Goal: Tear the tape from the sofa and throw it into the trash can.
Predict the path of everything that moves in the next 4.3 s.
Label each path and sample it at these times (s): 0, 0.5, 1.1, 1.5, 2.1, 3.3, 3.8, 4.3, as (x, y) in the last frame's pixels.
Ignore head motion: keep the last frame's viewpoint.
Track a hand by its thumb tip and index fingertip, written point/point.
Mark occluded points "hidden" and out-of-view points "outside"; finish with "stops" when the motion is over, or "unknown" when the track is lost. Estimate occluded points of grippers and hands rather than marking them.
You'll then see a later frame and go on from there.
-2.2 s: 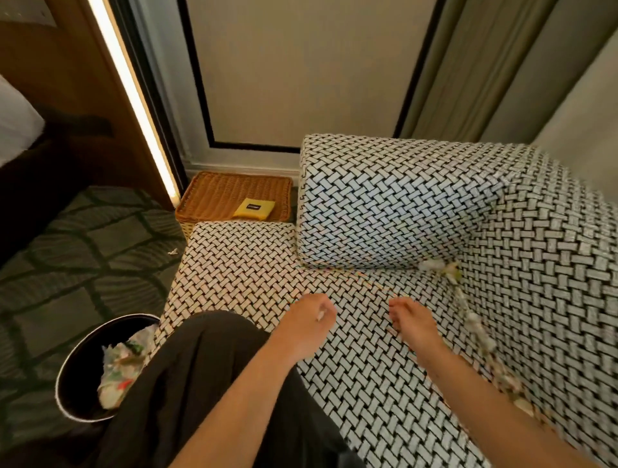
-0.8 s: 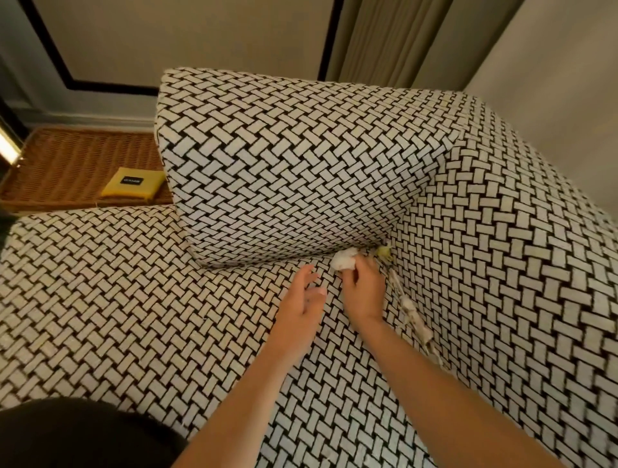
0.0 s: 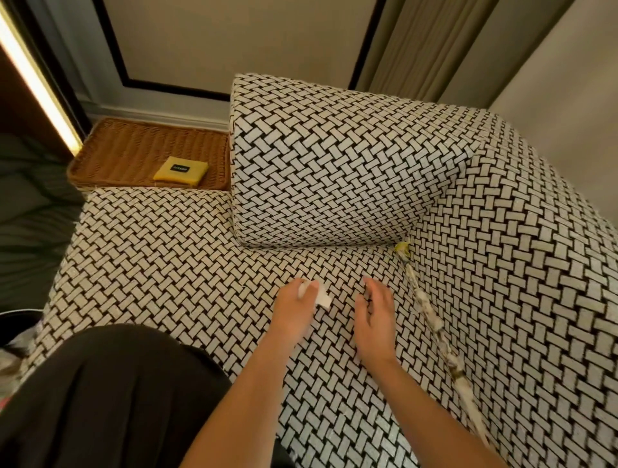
crumpled white tape wad: (318, 294) (319, 304) (317, 300) (320, 304) (306, 345) hidden hidden hidden
yellowish tape wad: (402, 249) (401, 249) (402, 242) (371, 256) (339, 305) hidden hidden (12, 351)
left hand: (315, 279)/(321, 288) (320, 281)/(325, 296) (321, 277)/(326, 292) (321, 280)/(324, 290) (302, 308)/(303, 317) outside outside outside
right hand: (358, 295)/(362, 275) (394, 257)/(398, 257) (404, 249)/(400, 257) (357, 264)/(353, 274) (327, 300)/(337, 300) outside outside outside

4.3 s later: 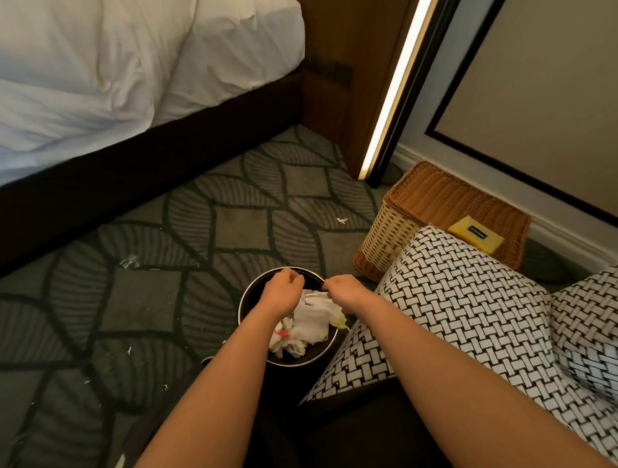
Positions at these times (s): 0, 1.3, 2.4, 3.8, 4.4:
left hand: (300, 274)/(302, 278) outside outside outside outside
right hand: (326, 283)/(322, 291) outside outside outside outside

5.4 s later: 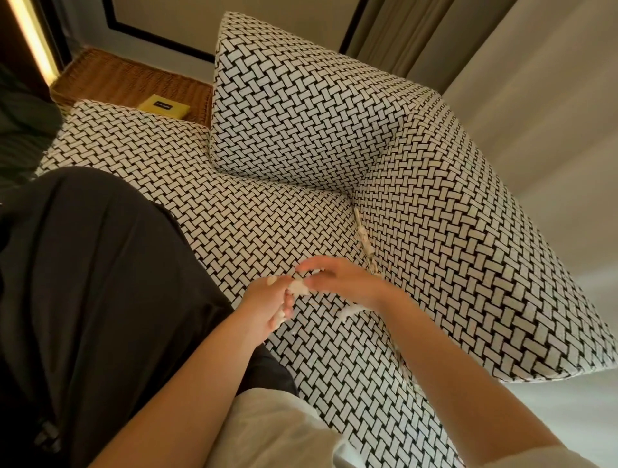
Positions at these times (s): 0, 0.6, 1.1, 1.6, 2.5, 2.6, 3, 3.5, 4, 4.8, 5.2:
twisted white tape piece: (295, 288) (271, 253) (278, 263) (267, 257) outside outside hidden hidden hidden hidden hidden
short white tape strip: (358, 218) hidden hidden (335, 208) outside outside outside hidden hidden hidden hidden
left hand: (293, 279)/(297, 283) (272, 234)/(271, 243) (280, 244)/(281, 252) (265, 222)/(266, 244) outside outside outside outside outside outside (98, 101)/(115, 111)
right hand: (300, 284)/(291, 270) (354, 222)/(350, 216) (359, 227)/(357, 221) (315, 200)/(317, 203) outside outside outside (10, 240)/(18, 229) outside outside (129, 141)/(117, 134)

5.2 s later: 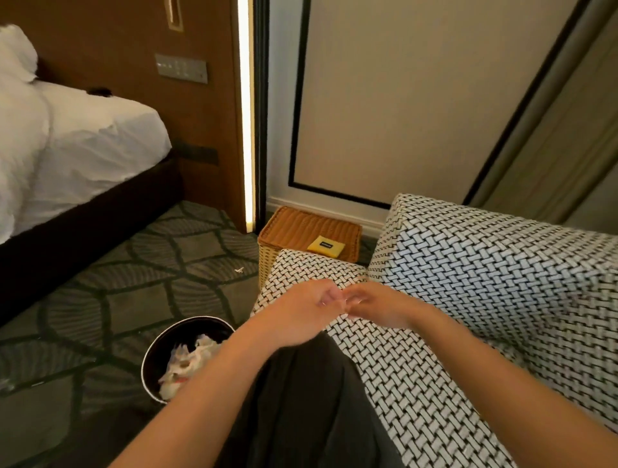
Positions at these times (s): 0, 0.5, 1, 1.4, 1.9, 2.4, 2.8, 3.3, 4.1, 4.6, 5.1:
crumpled white tape piece: (583, 421) (583, 421) (565, 412) (554, 423) (536, 442) (494, 456) outside outside outside stops
left hand: (350, 297)/(352, 299) (528, 431)/(528, 430) (502, 451)/(501, 449) (498, 459)/(500, 458) (506, 433)/(505, 433) (478, 433)/(479, 447) (485, 450)/(481, 466) (483, 458)/outside (483, 464)/outside (483, 463)/outside (481, 462)/outside
right hand: (343, 308)/(331, 298) (542, 434)/(535, 410) (571, 443)/(552, 418) (559, 421)/(557, 422) (520, 436)/(510, 438) outside/(503, 453) outside outside outside outside outside

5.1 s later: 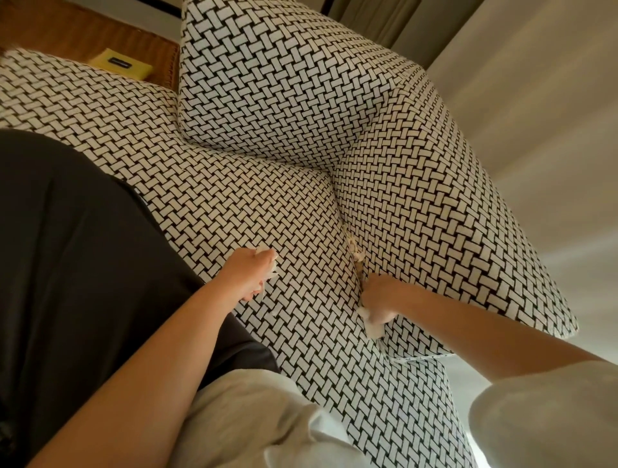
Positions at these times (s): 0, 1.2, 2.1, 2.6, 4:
crumpled white tape piece: (269, 265) (273, 273) (267, 278) (271, 277) outside
long white tape strip: (372, 324) (361, 295) (373, 330) (343, 296) outside
left hand: (272, 252)/(271, 264) (279, 258)/(271, 268) (274, 261)/(269, 275) (275, 259)/(270, 272) outside
right hand: (370, 322)/(375, 311) (372, 328)/(364, 295) (374, 319)/(369, 304) (340, 276)/(344, 281) outside

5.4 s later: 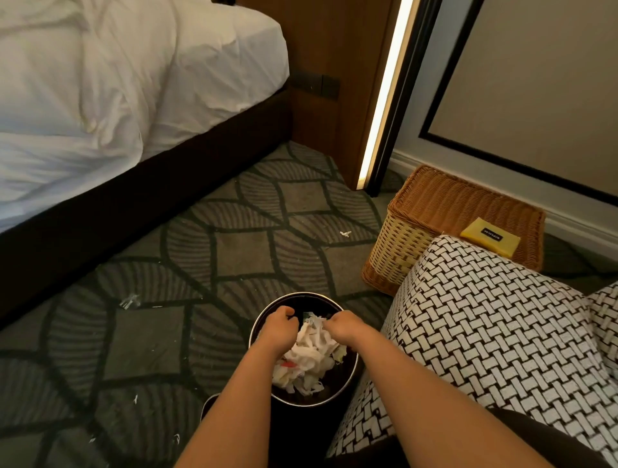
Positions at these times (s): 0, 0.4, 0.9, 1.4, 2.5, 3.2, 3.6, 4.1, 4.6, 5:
left hand: (293, 316)/(294, 309) (310, 320)/(316, 328) (494, 310)/(478, 318) outside outside outside outside outside outside outside
right hand: (321, 318)/(328, 325) (349, 324)/(348, 326) (528, 313)/(499, 307) outside outside outside outside outside outside outside

